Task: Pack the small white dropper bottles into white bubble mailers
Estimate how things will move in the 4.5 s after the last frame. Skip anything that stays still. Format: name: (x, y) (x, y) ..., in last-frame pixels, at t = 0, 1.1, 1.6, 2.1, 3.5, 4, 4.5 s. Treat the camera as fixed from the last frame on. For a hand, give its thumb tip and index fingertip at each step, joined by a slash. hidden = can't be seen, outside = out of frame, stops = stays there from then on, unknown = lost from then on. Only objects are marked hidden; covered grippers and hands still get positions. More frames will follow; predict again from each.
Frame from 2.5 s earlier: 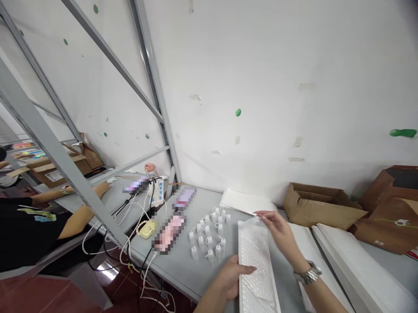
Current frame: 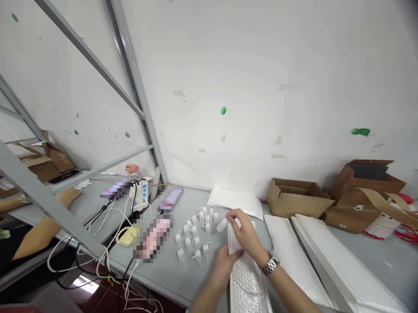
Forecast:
small white dropper bottle: (206, 250) (206, 250) (205, 252) (222, 235) (240, 226) (238, 226) hidden
right hand: (229, 217)/(227, 219) (248, 230)/(260, 248) (198, 249)/(196, 244) (223, 227)/(217, 225) (244, 222)/(241, 223) (242, 224)/(240, 226) (240, 226)/(241, 233)

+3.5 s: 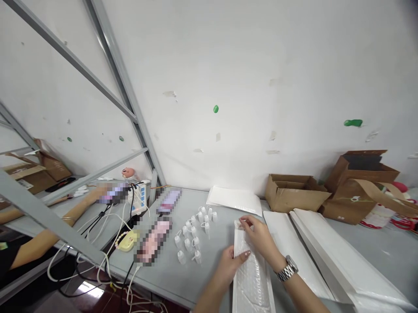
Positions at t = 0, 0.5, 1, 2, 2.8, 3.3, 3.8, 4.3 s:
white bubble mailer: (251, 274) (251, 275) (252, 277) (249, 273) (255, 284) (256, 286) (254, 290) (326, 232)
left hand: (250, 252)/(251, 250) (249, 252)/(250, 249) (250, 252)/(252, 252) (247, 248)/(249, 245) (257, 262)/(258, 260) (263, 270)/(257, 258) (249, 246)/(246, 254) (233, 231)/(234, 228)
right hand: (242, 220)/(240, 222) (241, 222)/(239, 224) (239, 225)/(240, 231) (240, 229)/(237, 227) (265, 244)/(269, 252) (262, 242)/(271, 257) (255, 265)/(267, 269) (353, 249)/(339, 236)

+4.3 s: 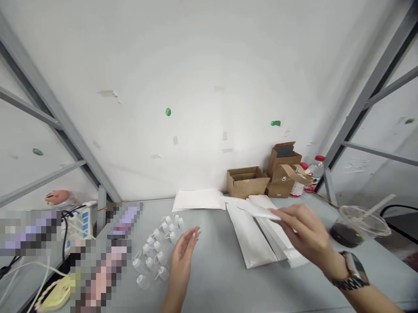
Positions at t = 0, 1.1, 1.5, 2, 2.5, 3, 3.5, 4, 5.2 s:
white bubble mailer: (260, 211) (237, 231) stops
white bubble mailer: (199, 200) (197, 199) (197, 196) (217, 268) (206, 271) (204, 263) (205, 269) (206, 267) (203, 271)
small white dropper bottle: (180, 223) (180, 223) (180, 223) (180, 223) (181, 221) (201, 221) (212, 224) hidden hidden
small white dropper bottle: (172, 237) (172, 237) (172, 237) (172, 237) (172, 237) (172, 237) (172, 237) (172, 237) (191, 225)
left hand: (195, 233)/(197, 229) (203, 246)/(207, 242) (204, 246)/(208, 243) (194, 238)/(213, 237) (207, 252)/(210, 246) (202, 247)/(204, 244) (209, 257)/(206, 253) (201, 247)/(207, 250) (201, 249)/(204, 250)
right hand: (278, 218)/(269, 211) (213, 207)/(208, 198) (215, 187)/(213, 188) (217, 226)/(217, 235) (177, 218)/(177, 215) (207, 213)/(205, 216) (219, 213)/(216, 218) (211, 228)/(218, 238) (196, 212)/(199, 216)

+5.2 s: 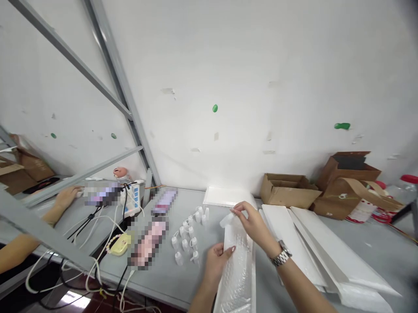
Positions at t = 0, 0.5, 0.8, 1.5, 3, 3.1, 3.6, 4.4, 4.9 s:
white bubble mailer: (236, 270) (242, 268) (239, 265) (238, 272) (255, 265) (259, 268) (281, 241) (298, 236) (295, 240)
small white dropper bottle: (226, 221) (250, 227) hidden hidden hidden hidden hidden hidden hidden
left hand: (234, 247)/(235, 249) (237, 248)/(237, 249) (233, 244)/(238, 249) (233, 246)/(234, 253) (245, 253)/(249, 252) (247, 254)/(251, 253) (237, 243)/(234, 231) (238, 249)/(238, 242) (239, 253)/(242, 248)
right hand: (234, 209)/(236, 214) (248, 217)/(252, 225) (238, 227)/(252, 238) (210, 212)/(208, 217) (264, 219)/(272, 237) (266, 225)/(277, 242) (301, 230)/(300, 237) (275, 235)/(273, 235) (245, 204)/(239, 199)

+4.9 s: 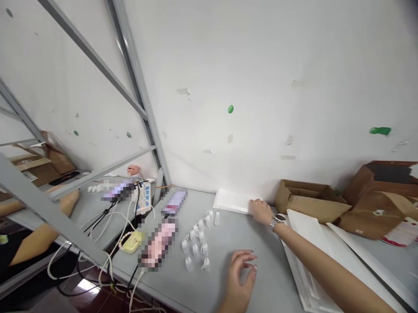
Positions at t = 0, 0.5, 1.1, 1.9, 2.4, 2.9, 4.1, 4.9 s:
white bubble mailer: (236, 203) (239, 204) (250, 204) (260, 292) (256, 291) (251, 289) (246, 283) (254, 285)
small white dropper bottle: (206, 264) (206, 264) (206, 264) (206, 265) (225, 244) (268, 241) hidden hidden
small white dropper bottle: (204, 250) (204, 250) (204, 250) (204, 250) (204, 250) (204, 250) (205, 255) (251, 235)
left hand: (254, 266)/(257, 260) (255, 269)/(260, 262) (254, 264)/(258, 262) (243, 255)/(239, 247) unknown
right hand: (258, 210)/(252, 205) (262, 216)/(253, 202) (278, 193)/(273, 194) (212, 260)/(207, 249) (229, 236)/(227, 240) (274, 230)/(270, 233) (205, 242)/(204, 248) (252, 232)/(251, 235)

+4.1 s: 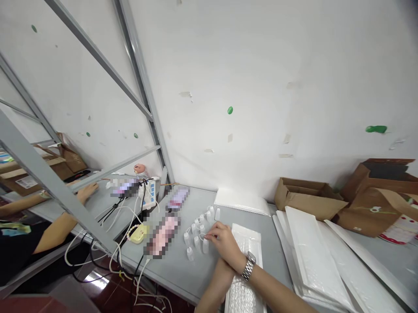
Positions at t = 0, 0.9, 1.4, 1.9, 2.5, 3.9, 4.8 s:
white bubble mailer: (244, 274) (252, 274) hidden hidden (259, 279) (264, 284) (336, 255)
small white dropper bottle: (205, 246) (249, 229) hidden hidden hidden hidden hidden
small white dropper bottle: (197, 243) (197, 243) (197, 243) (208, 240) (254, 232) hidden hidden
left hand: (240, 246)/(240, 252) (253, 257)/(252, 255) unknown
right hand: (205, 233)/(204, 239) (249, 225)/(248, 229) (203, 238)/(199, 233) (210, 227)/(211, 233) (255, 217)/(260, 226) (266, 254)/(281, 262) (358, 303)/(347, 278)

